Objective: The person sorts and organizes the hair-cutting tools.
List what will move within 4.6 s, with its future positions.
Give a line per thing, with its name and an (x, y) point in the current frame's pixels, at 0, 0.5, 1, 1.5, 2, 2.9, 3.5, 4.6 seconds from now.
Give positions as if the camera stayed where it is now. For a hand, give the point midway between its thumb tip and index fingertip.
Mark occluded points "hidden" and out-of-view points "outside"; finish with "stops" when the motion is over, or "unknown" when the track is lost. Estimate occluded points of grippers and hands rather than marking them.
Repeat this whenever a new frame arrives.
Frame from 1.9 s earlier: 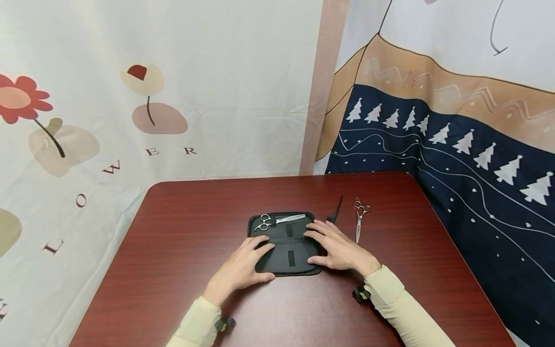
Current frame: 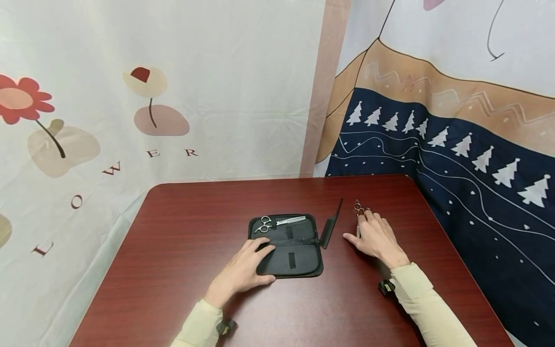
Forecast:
right hand: (347, 230) (350, 231) (356, 232) (361, 232) (362, 231) (363, 231) (364, 232) (370, 233)

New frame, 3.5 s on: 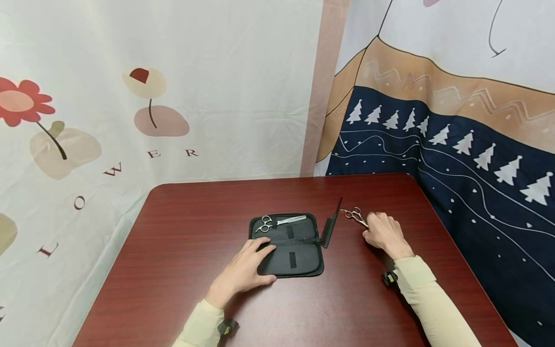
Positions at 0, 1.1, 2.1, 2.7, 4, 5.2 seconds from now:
silver hair-cutting scissors: (362, 222) (364, 220) (365, 218) (364, 213) (331, 210) (306, 221)
right hand: (365, 231) (370, 232) (373, 228) (373, 224) (338, 214) (317, 222)

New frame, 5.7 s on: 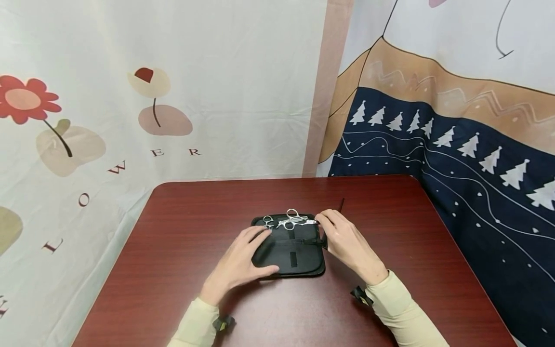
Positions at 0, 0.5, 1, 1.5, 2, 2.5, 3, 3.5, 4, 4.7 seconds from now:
silver hair-cutting scissors: (304, 222) (303, 223) (303, 226) (299, 229) (295, 232) (293, 234) (291, 235) (290, 236) (288, 237) (280, 237)
left hand: (266, 251) (262, 228) (281, 229) (287, 231) (285, 232) (284, 235) (283, 236) (282, 237) (280, 239) (266, 240)
right hand: (315, 223) (314, 223) (311, 225) (310, 228) (308, 230) (306, 232) (305, 233) (296, 236) (292, 238) (298, 236)

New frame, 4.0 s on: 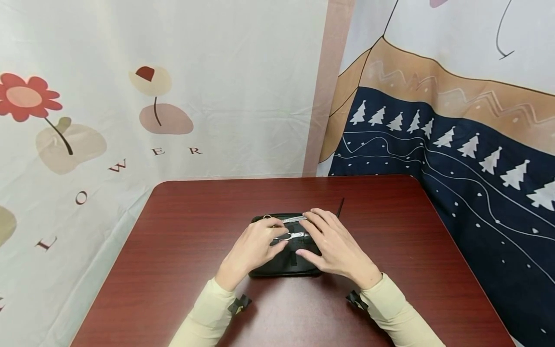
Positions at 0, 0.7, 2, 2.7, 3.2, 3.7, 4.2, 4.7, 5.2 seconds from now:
silver hair-cutting scissors: (288, 236) (280, 236) (261, 236) (257, 237) (257, 237) (258, 236) (260, 237) (261, 237) (264, 236)
left hand: (280, 238) (266, 239) (247, 240) (242, 241) (243, 240) (244, 239) (246, 239) (248, 239) (252, 238)
right hand: (292, 238) (298, 235) (309, 243) (308, 253) stops

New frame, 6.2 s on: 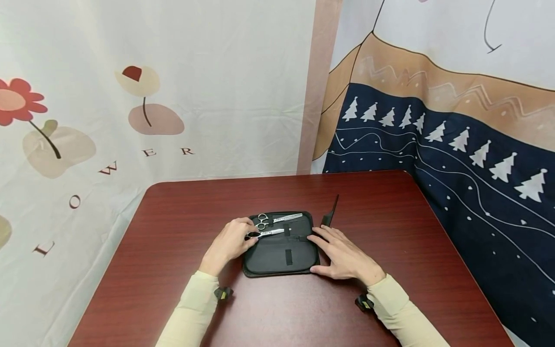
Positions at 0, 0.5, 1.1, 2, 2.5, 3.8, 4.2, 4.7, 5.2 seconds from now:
silver hair-cutting scissors: (262, 233) (264, 233) (254, 231) (273, 214) (269, 210) (270, 214) (272, 216) (274, 221) (278, 222)
left hand: (249, 236) (252, 236) (239, 235) (263, 223) (268, 220) (277, 222) (281, 225) (284, 228) (286, 231)

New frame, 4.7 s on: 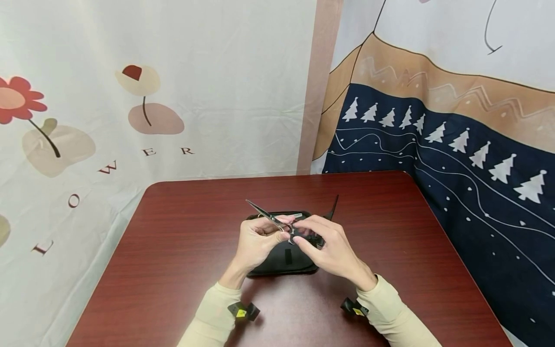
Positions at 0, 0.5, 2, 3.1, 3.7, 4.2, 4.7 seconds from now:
silver hair-cutting scissors: (274, 221) (278, 222) (281, 223) (296, 213) (304, 211) (307, 210) (311, 209)
left hand: (283, 228) (286, 231) (289, 233) (260, 238) (257, 250) stops
right hand: (286, 234) (288, 238) (292, 242) (305, 230) (314, 226) (316, 224) (320, 222)

